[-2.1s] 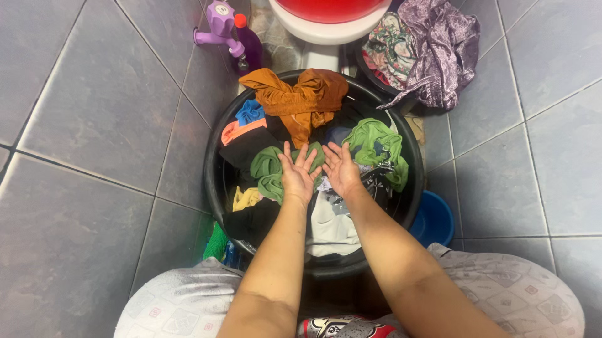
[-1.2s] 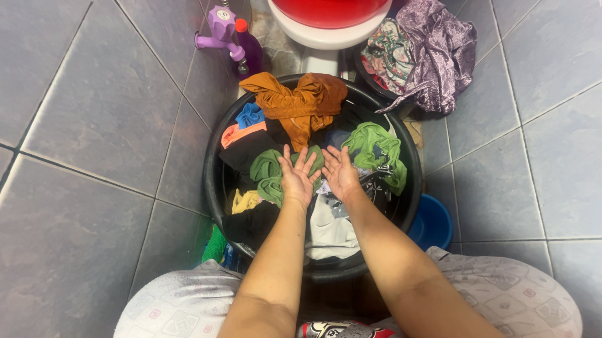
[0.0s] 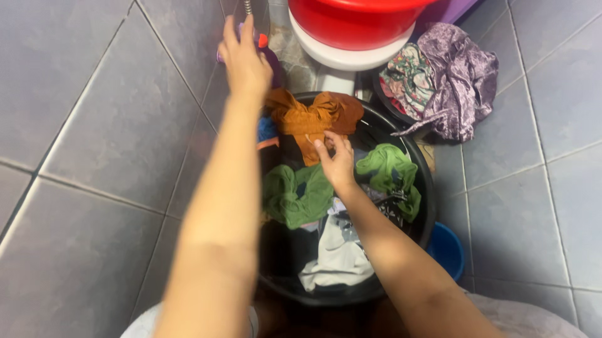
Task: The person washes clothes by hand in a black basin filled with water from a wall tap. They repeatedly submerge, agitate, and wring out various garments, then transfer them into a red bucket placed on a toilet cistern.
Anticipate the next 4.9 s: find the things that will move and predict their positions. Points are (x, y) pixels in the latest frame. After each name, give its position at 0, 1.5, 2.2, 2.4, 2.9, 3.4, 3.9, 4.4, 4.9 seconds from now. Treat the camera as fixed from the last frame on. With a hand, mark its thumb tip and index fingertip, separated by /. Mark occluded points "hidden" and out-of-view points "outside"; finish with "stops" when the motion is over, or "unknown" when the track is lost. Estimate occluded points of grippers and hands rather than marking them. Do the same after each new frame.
rust-orange garment: (312, 120) (326, 127) (320, 134) (323, 137) (378, 143) (352, 103) (328, 129) (327, 125) (275, 104)
black garment with coral band: (270, 153) (270, 153) (270, 153) (279, 160) (323, 128) (326, 163) (300, 171) (310, 167) (307, 138)
green garment: (297, 194) (297, 194) (297, 194) (297, 194) (336, 226) (333, 258) stops
left hand: (262, 60)/(255, 19) (259, 126)/(247, 121) (314, 181)/(287, 154) (303, 191)/(280, 159) (281, 138)/(273, 125) (300, 157)/(281, 134) (300, 188)/(292, 175) (288, 153)/(279, 145) (254, 119)/(279, 111)
right hand: (317, 145)/(326, 135) (294, 142)/(307, 133) (303, 158)/(308, 134) (316, 156)/(315, 137) (393, 97)/(392, 73) (368, 130)/(371, 76) (317, 181)/(324, 168) (321, 152)/(341, 134) (335, 117)/(333, 100)

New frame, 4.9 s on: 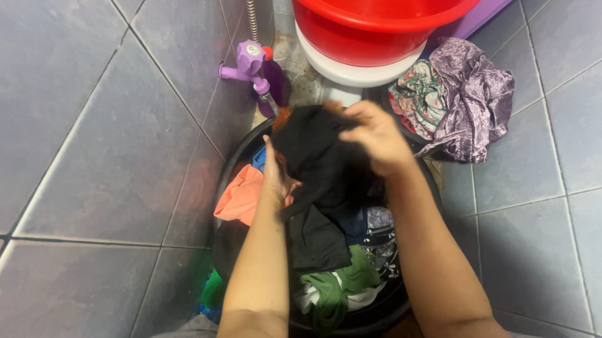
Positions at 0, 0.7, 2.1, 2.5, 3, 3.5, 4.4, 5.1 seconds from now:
rust-orange garment: (284, 116) (303, 145) (268, 152) stops
black garment with coral band: (318, 160) (340, 181) (405, 89) (354, 163) (316, 174) (335, 168) (328, 146) (359, 152)
left hand: (262, 133)/(288, 124) (286, 138)/(269, 144) (330, 129)/(322, 105) (328, 121)/(334, 93) (314, 195)/(305, 159) (320, 140)/(305, 108) (288, 134)/(318, 122) (310, 114)/(329, 115)
right hand: (348, 136)/(346, 118) (352, 150)/(357, 135) (467, 27)/(430, 33) (409, 138)/(408, 132) (317, 178)/(327, 162) (349, 185)/(384, 143) (348, 133)/(325, 113) (398, 143)/(380, 133)

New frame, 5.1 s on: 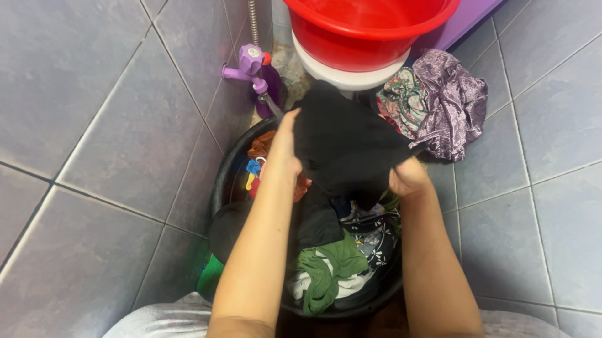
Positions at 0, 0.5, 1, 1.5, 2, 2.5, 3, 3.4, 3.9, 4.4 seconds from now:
rust-orange garment: (262, 146) (262, 146) (262, 146) (262, 146) (262, 146) (309, 169) (341, 129) (316, 173) (306, 165) (315, 151)
black garment with coral band: (346, 146) (364, 136) (334, 140) outside (354, 7) stops
left hand: (303, 112)/(320, 115) (319, 133)/(308, 133) (301, 126)/(313, 122) (315, 163)/(306, 154) (282, 160)/(274, 148) (297, 202)/(294, 185) (301, 152)/(300, 127) (335, 147)/(328, 147) (315, 196)/(302, 173) (315, 163)/(287, 130)
right hand: (382, 141)/(366, 132) (386, 124)/(375, 115) (385, 149)/(376, 147) outside (374, 109)/(370, 108) (317, 196)/(318, 171) (375, 94)/(368, 83) (345, 146)/(333, 149) (309, 185)/(314, 166) (326, 126)/(325, 110)

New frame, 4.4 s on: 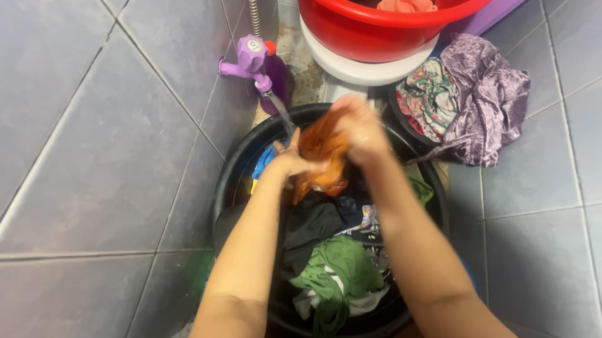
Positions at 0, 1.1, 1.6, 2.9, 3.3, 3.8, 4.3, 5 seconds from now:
rust-orange garment: (325, 155) (357, 176) outside outside stops
large plain black garment: (303, 230) (303, 230) (303, 230) (349, 167) (330, 183) (333, 181) (321, 190) (340, 168)
left hand: (324, 167)/(292, 129) (338, 144)/(328, 151) (336, 191)/(307, 155) (275, 155)/(255, 109) (323, 200)/(311, 174) (308, 199)/(306, 171) (300, 216)/(300, 187) (318, 207)/(264, 157)
right hand: (338, 127)/(336, 109) (374, 154)/(353, 148) outside (360, 102)/(362, 94) (326, 199)/(331, 179) (328, 168)/(352, 146) (319, 200)/(331, 179) (351, 140)/(376, 125)

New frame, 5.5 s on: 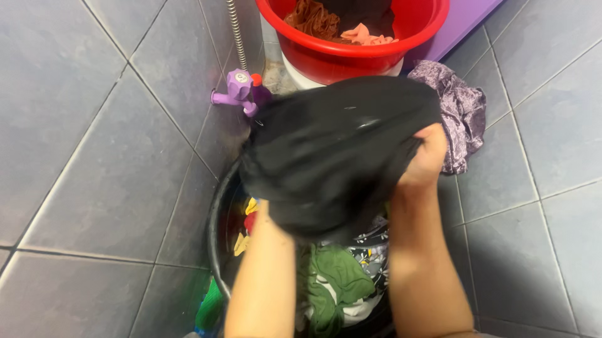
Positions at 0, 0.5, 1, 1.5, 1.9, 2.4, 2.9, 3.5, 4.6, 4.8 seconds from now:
large plain black garment: (334, 155) (362, 181) (319, 190) (456, 119) (437, 104) (432, 102) stops
bright blue garment: (261, 181) (261, 181) (261, 181) (261, 181) (295, 183) (293, 192) (301, 181) (294, 188) (337, 169) (347, 151)
left hand: (325, 181)/(282, 152) (324, 188)/(298, 149) (270, 165)/(292, 155) (327, 141)/(331, 144) (299, 185)/(283, 175) (311, 215)/(290, 188) (268, 174)/(261, 172) (250, 176)/(243, 171) (304, 195)/(290, 149) (335, 204)/(308, 151)
right hand: (401, 127)/(384, 108) (386, 147)/(373, 130) (352, 175)/(343, 167) (493, 111)/(461, 100) (445, 137)/(475, 148) (305, 214)/(307, 176) (329, 179)/(336, 164) (337, 185)/(328, 167) (363, 117)/(356, 123) (391, 108)/(371, 104)

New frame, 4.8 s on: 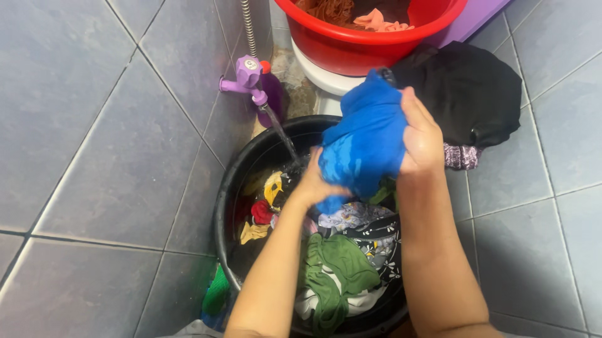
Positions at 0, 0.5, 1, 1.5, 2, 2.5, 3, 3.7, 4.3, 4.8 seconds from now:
bright blue garment: (365, 139) (364, 160) (343, 163) (405, 130) (475, 99) (478, 103) stops
dark navy garment: (333, 199) (333, 199) (333, 199) (333, 199) (333, 199) (316, 190) (302, 155) (307, 169) (318, 170) (382, 98)
left hand: (349, 193)/(324, 140) (351, 179)/(338, 140) (308, 137)/(328, 135) (322, 130)/(333, 129) (307, 176)/(293, 169) (297, 217)/(284, 186) (266, 135)/(273, 126) (288, 189)/(277, 168) (310, 205)/(293, 189) (340, 185)/(329, 170)
right hand: (414, 95)/(393, 90) (393, 140)/(361, 134) (368, 154)/(363, 158) (474, 107)/(443, 101) (506, 112)/(502, 94) (327, 178)/(346, 156) (338, 138)/(347, 152) (323, 171)/(334, 142) (304, 206)/(307, 190) (435, 55)/(431, 47)

